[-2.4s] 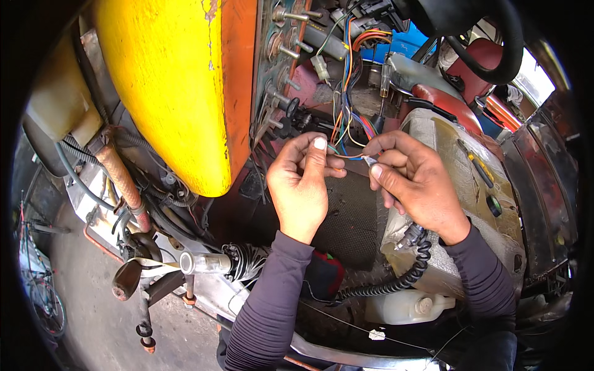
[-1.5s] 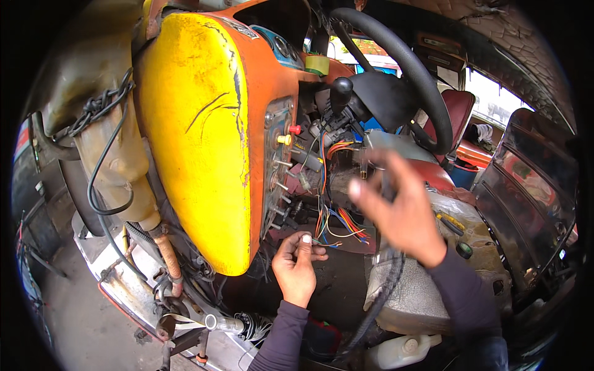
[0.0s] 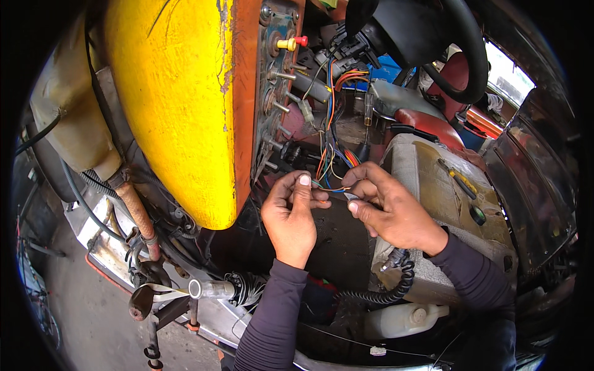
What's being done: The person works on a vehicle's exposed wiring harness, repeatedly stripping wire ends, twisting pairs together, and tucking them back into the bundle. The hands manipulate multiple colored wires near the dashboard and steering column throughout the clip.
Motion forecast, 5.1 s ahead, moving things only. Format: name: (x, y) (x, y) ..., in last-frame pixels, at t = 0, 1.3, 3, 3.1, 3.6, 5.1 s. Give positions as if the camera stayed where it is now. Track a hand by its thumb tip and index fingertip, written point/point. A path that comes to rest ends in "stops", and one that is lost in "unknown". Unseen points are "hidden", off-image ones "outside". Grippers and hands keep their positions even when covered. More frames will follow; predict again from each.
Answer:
test light probe with coiled cord: (382, 225) (384, 222) (366, 235) (368, 236) (422, 101) (384, 232)
right hand: (352, 209)/(348, 188) (354, 205)/(349, 183) (335, 223)/(338, 205) (339, 222)/(340, 202) (381, 35)/(370, 1) (353, 203)/(348, 188)

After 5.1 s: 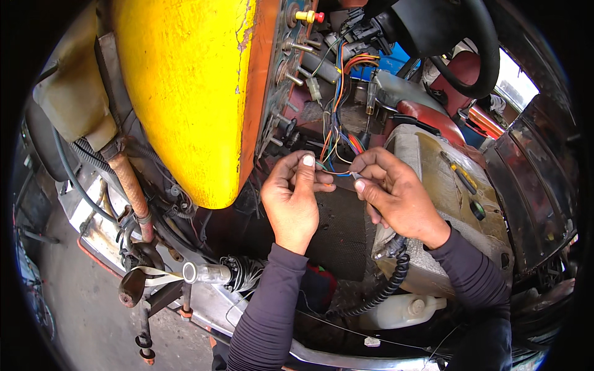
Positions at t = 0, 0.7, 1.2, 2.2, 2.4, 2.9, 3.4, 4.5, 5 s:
test light probe with coiled cord: (388, 215) (390, 212) (396, 213) (391, 216) (394, 214) (388, 212) (424, 38) (387, 212) (386, 213)
black steering column switch stalk: (379, 6) (379, 6) (379, 6) (379, 6) (379, 6) (379, 6) outside hidden hidden
right hand: (357, 184)/(353, 169) (356, 181)/(349, 165) (372, 183)/(370, 173) (359, 188)/(362, 161) (364, 184)/(363, 160) (360, 188)/(358, 174) outside (358, 181)/(352, 158) (353, 179)/(351, 162)

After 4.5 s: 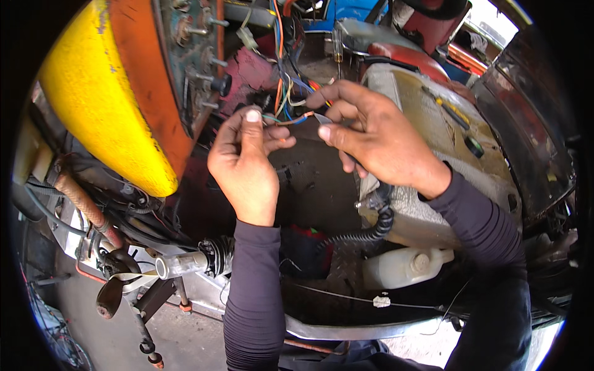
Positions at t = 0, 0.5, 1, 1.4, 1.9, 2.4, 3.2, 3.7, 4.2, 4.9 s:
multicolored wiring harness: (285, 91) (289, 95) (288, 93) (287, 93) (287, 93) (287, 94) (290, 95) (290, 95) (287, 113) (286, 88)
test light probe with coiled cord: (367, 162) (366, 163) (370, 166) (350, 177) (351, 170) (367, 161) (371, 160) (395, 104) (340, 82) (351, 91)
left hand: (250, 111)/(260, 111) (253, 109)/(263, 110) (254, 109)/(264, 109) (262, 109)/(269, 108) (261, 108)/(269, 108) (258, 109)/(269, 107) (259, 109)/(269, 108) (265, 113)/(273, 109) (262, 112)/(269, 107) (258, 116)/(271, 108)
right hand: (323, 132)/(312, 108) (317, 131)/(313, 111) (327, 131)/(320, 102) (311, 158)/(295, 127) (309, 149)/(300, 131) (325, 129)/(317, 109) (326, 130)/(315, 114) (328, 94)/(340, 97) (282, 110)/(295, 92) (296, 105)/(306, 100)

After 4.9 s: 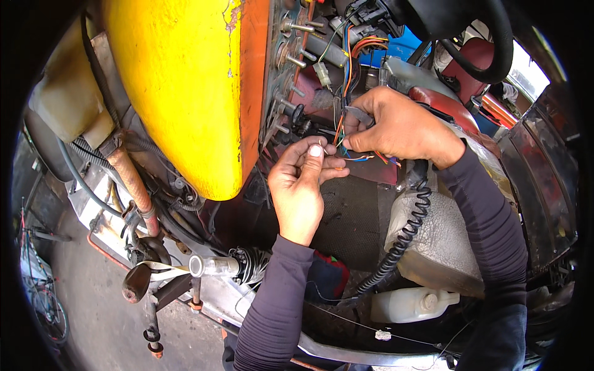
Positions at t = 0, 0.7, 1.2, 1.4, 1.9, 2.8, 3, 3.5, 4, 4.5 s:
test light probe with coiled cord: (399, 139) (440, 183) (409, 175) (406, 174) (399, 177) (390, 166) (392, 167) (430, 173) (410, 207) (410, 199)
left hand: (314, 146)/(325, 140) (315, 147)/(325, 143) (319, 146)/(329, 143) (319, 146)/(328, 142) (324, 147)/(330, 144) (339, 152)/(344, 145) (341, 153)/(347, 145) (326, 146)/(334, 145) stops
right hand: (350, 143)/(358, 139) (402, 170)/(403, 164) (370, 156)/(384, 154) (373, 159)/(384, 160) (364, 163)/(365, 150) (355, 157)/(362, 149) (358, 155)/(366, 148) (432, 142)/(424, 133) (386, 172)/(379, 157) (379, 169)/(377, 153)

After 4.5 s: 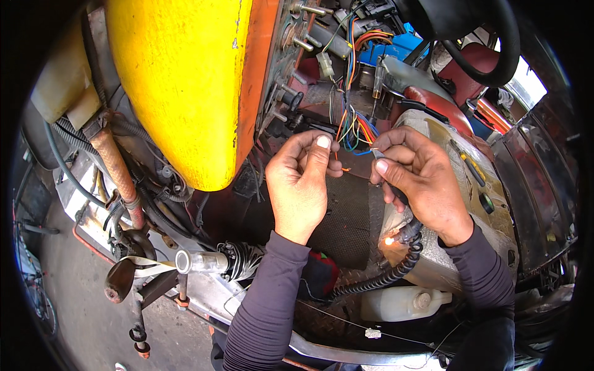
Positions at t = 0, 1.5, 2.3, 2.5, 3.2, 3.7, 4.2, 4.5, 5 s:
test light probe with coiled cord: (407, 197) (406, 193) (399, 200) (399, 202) (473, 175) stops
left hand: (323, 137)/(330, 138) (327, 137)/(334, 137) (322, 143)/(329, 143) (321, 143)/(326, 141) (342, 146)/(344, 144) (344, 147)/(346, 145) (340, 144)/(342, 143) (338, 142)/(343, 143) (342, 147)/(346, 146)
right hand: (377, 164)/(375, 148) (364, 183)/(358, 166) (358, 185)/(348, 175) (358, 184)/(348, 171) (478, 135)/(480, 118) (364, 15)/(359, 9) (356, 13)/(338, 3) (361, 16)/(335, 2) (356, 25)/(351, 15)

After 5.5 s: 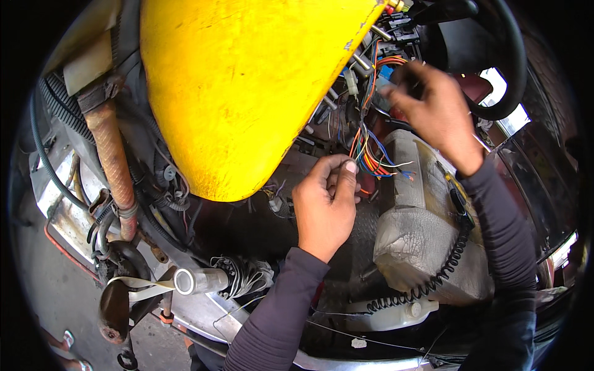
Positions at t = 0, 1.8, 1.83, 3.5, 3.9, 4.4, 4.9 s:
multicolored wiring harness: (364, 147) (376, 135) stops
left hand: (350, 164)/(352, 163) (352, 196)/(350, 189) (352, 196)/(350, 189) (369, 195)/(369, 189) (369, 196)/(369, 189) (365, 196)/(364, 190) (357, 189)/(355, 186)
right hand: (386, 91)/(400, 84) (379, 103)/(377, 104) (379, 102)/(378, 102) (395, 98)/(381, 86) (388, 100)/(380, 87) (393, 98)/(384, 88) (385, 93)/(377, 85)

